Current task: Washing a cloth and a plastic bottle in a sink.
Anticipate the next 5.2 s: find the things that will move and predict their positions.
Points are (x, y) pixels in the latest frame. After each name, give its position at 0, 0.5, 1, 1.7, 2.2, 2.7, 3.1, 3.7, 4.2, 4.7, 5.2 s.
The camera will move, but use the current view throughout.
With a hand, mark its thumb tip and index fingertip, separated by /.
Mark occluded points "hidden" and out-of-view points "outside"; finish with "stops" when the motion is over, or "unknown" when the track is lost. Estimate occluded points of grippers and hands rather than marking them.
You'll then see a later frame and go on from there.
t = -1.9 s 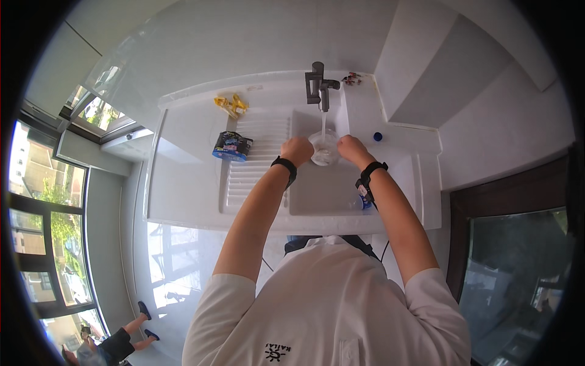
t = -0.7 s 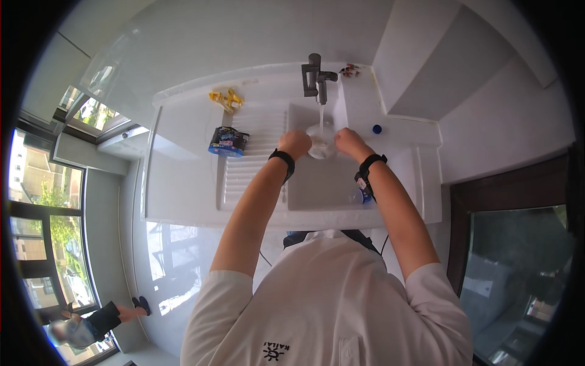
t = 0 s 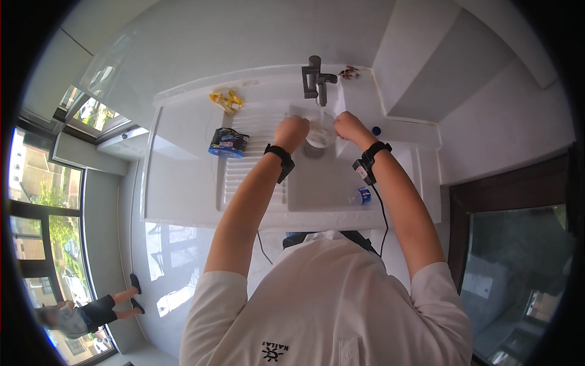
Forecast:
white cloth: (318, 138) (320, 136) (320, 135) (318, 134) (321, 136) (320, 136) (318, 136) (318, 138) (317, 141) (322, 126) (319, 134)
left hand: (304, 124)/(301, 127) (304, 141)/(316, 144) (307, 130)/(325, 126) (306, 128)/(319, 124) (309, 132)/(323, 128) (306, 133)/(319, 130) (304, 133)/(318, 129) (304, 134)/(318, 130) (305, 138)/(320, 132) (308, 129)/(322, 119) (306, 133)/(321, 125)
right hand: (338, 125)/(338, 129) (338, 126)/(338, 130) (336, 131)/(334, 138) (399, 179)/(392, 173) (395, 179)/(387, 174) (390, 179)/(382, 174) (382, 171)/(370, 164) (331, 129)/(327, 125) (322, 132)/(324, 128) (329, 107)/(330, 105) (340, 131)/(336, 125)

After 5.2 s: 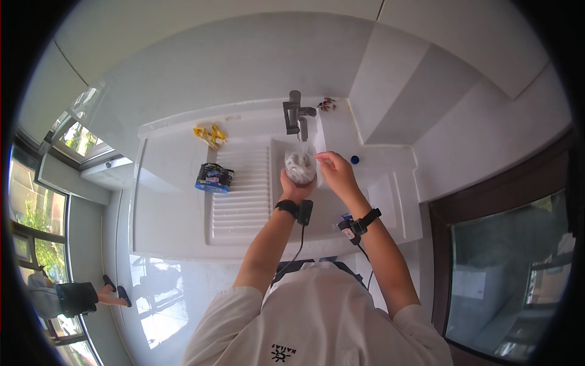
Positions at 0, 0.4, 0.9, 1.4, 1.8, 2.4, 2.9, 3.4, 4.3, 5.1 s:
white cloth: (300, 167) (301, 164) (302, 168) (303, 165) (299, 166) (300, 172) (296, 178) (289, 177) (269, 192) (273, 191)
clear cut plastic bottle top: (300, 165) (301, 160) (302, 163) (303, 162) (299, 163) (300, 168) (297, 172) (289, 168) (265, 192) (269, 190)
cut bottle bottom with blue label: (343, 222) (343, 222) (343, 222) (343, 222) (343, 222) (343, 222) (343, 222) (343, 222) (317, 196) (318, 201)
left hand: (288, 166)/(301, 157) (286, 164)/(298, 159) (290, 171)/(300, 164) (287, 168)/(298, 162) (283, 172)/(296, 165) (283, 172)/(297, 167) (282, 177)/(295, 170) (277, 178)/(292, 171) (263, 194)/(292, 187) (269, 186)/(298, 185)
right hand: (321, 164)/(316, 159) (332, 190)/(325, 186) (337, 200)/(330, 198) (340, 201)/(333, 198) (341, 206)/(334, 201) (318, 166)/(321, 153) (347, 164)/(354, 150) (345, 199)/(339, 195) (321, 207)/(313, 192) (314, 212)/(307, 195)

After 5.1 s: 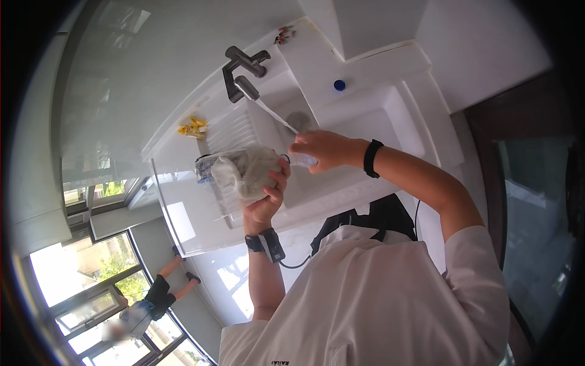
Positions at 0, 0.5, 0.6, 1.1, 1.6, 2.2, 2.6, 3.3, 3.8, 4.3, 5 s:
white cloth: (245, 171) (265, 142) (271, 138) (281, 120) (281, 112) (275, 116) (276, 110) stops
clear cut plastic bottle top: (240, 172) (264, 138) (268, 130) (278, 116) (278, 109) (272, 113) (273, 106) stops
cut bottle bottom with blue label: (303, 158) (301, 154) (301, 154) (305, 145) (302, 142) (298, 138) stops
left hand: (241, 167)/(271, 152) (256, 142)/(282, 135) (262, 138)/(283, 131) (272, 120)/(286, 114) (277, 111)/(286, 102) (263, 114)/(283, 108) (266, 110)/(281, 104) stops
right hand: (312, 166)/(294, 152) (304, 158)/(294, 143) (303, 157)/(295, 142) (309, 150)/(303, 135) (292, 138)/(295, 121) (292, 139)/(294, 123) (309, 146)/(319, 125) (377, 153)/(372, 146) (398, 148)/(393, 139) (392, 152)/(386, 144) (387, 151)/(378, 146)

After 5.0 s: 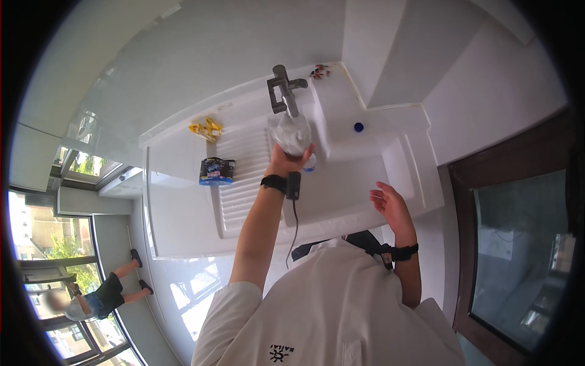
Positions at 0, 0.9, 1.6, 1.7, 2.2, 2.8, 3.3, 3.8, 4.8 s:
left hand: (284, 131)/(303, 133) (282, 129)/(302, 133) (279, 129)/(301, 132) (282, 129)/(301, 131) (283, 129)/(301, 131) (283, 129)/(301, 131) (282, 130)/(300, 130) (282, 129)/(298, 129) (276, 128)/(286, 136)
right hand: (386, 189)/(378, 185) (376, 187)/(367, 184) (373, 188)/(364, 186) (372, 188)/(363, 187) (363, 187)/(354, 187) (363, 189)/(355, 189) (364, 189)/(355, 188) (348, 179)/(342, 175) (299, 123)/(296, 116)

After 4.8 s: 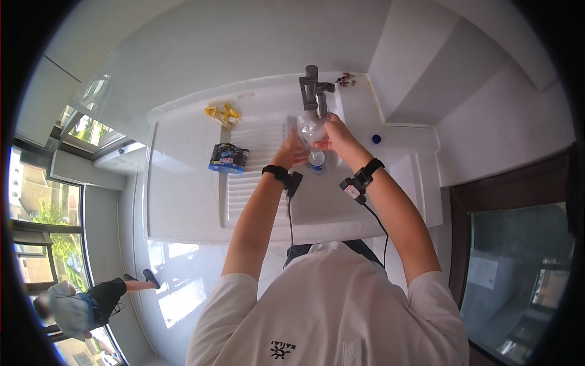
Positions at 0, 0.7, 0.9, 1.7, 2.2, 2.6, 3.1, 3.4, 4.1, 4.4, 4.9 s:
white cloth: (313, 131) (311, 133) (316, 133) (321, 153) (321, 153) (321, 153) (321, 153) (321, 153) (328, 189) (330, 188) (327, 157)
clear cut plastic bottle top: (311, 126) (310, 129) (314, 127) (320, 158) stops
left hand: (295, 125)/(301, 135) (305, 120)/(309, 120) (309, 123)/(310, 117) (307, 178)/(310, 180) (284, 187)/(290, 181) (258, 199)/(265, 188) (241, 205)/(249, 192) (245, 210)/(252, 196) (266, 199)/(274, 185) (297, 193)/(301, 180) (320, 164)/(327, 158)
right hand: (322, 124)/(319, 117) (324, 124)/(317, 112) (330, 130)/(327, 113) (342, 183)/(345, 174) (346, 90)/(343, 88) (334, 84)/(334, 84) (346, 125)/(341, 128) (347, 193)/(339, 186) (347, 187)/(347, 187) (356, 181)/(355, 182) (359, 152)/(353, 153)

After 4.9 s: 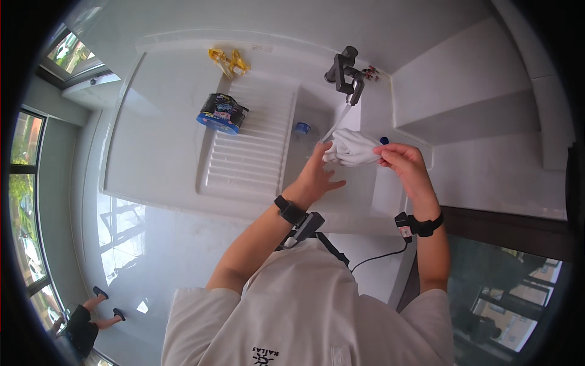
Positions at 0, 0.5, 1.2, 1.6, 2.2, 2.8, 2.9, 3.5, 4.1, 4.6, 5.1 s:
white cloth: (352, 148) (340, 139) (325, 138) (297, 143) (293, 155) (312, 157) (312, 160) (300, 146) (290, 151) (279, 157) (269, 157)
clear cut plastic bottle top: (315, 139) (315, 139) (315, 139) (315, 139) (337, 150) (361, 162) (365, 160) (360, 146) (341, 140) (336, 140) (333, 140)
left hand: (332, 150)/(335, 145) (330, 119)/(345, 129) (330, 129)/(329, 129) (296, 143)/(297, 140) (301, 157)/(296, 150) (316, 157)/(310, 150) (317, 162)/(312, 156) (302, 148)/(298, 142) (291, 150)/(287, 145) (281, 155)/(279, 148) (276, 157)/(269, 150)
right hand: (384, 153)/(375, 151) (357, 136)/(346, 127) (366, 99)/(367, 95) (362, 85)/(356, 81) (342, 188)/(341, 186) (376, 176)/(377, 174) (381, 180)/(382, 178) (381, 169)/(378, 168) (361, 161)/(359, 162) (347, 161)/(345, 162) (345, 162)/(344, 163)

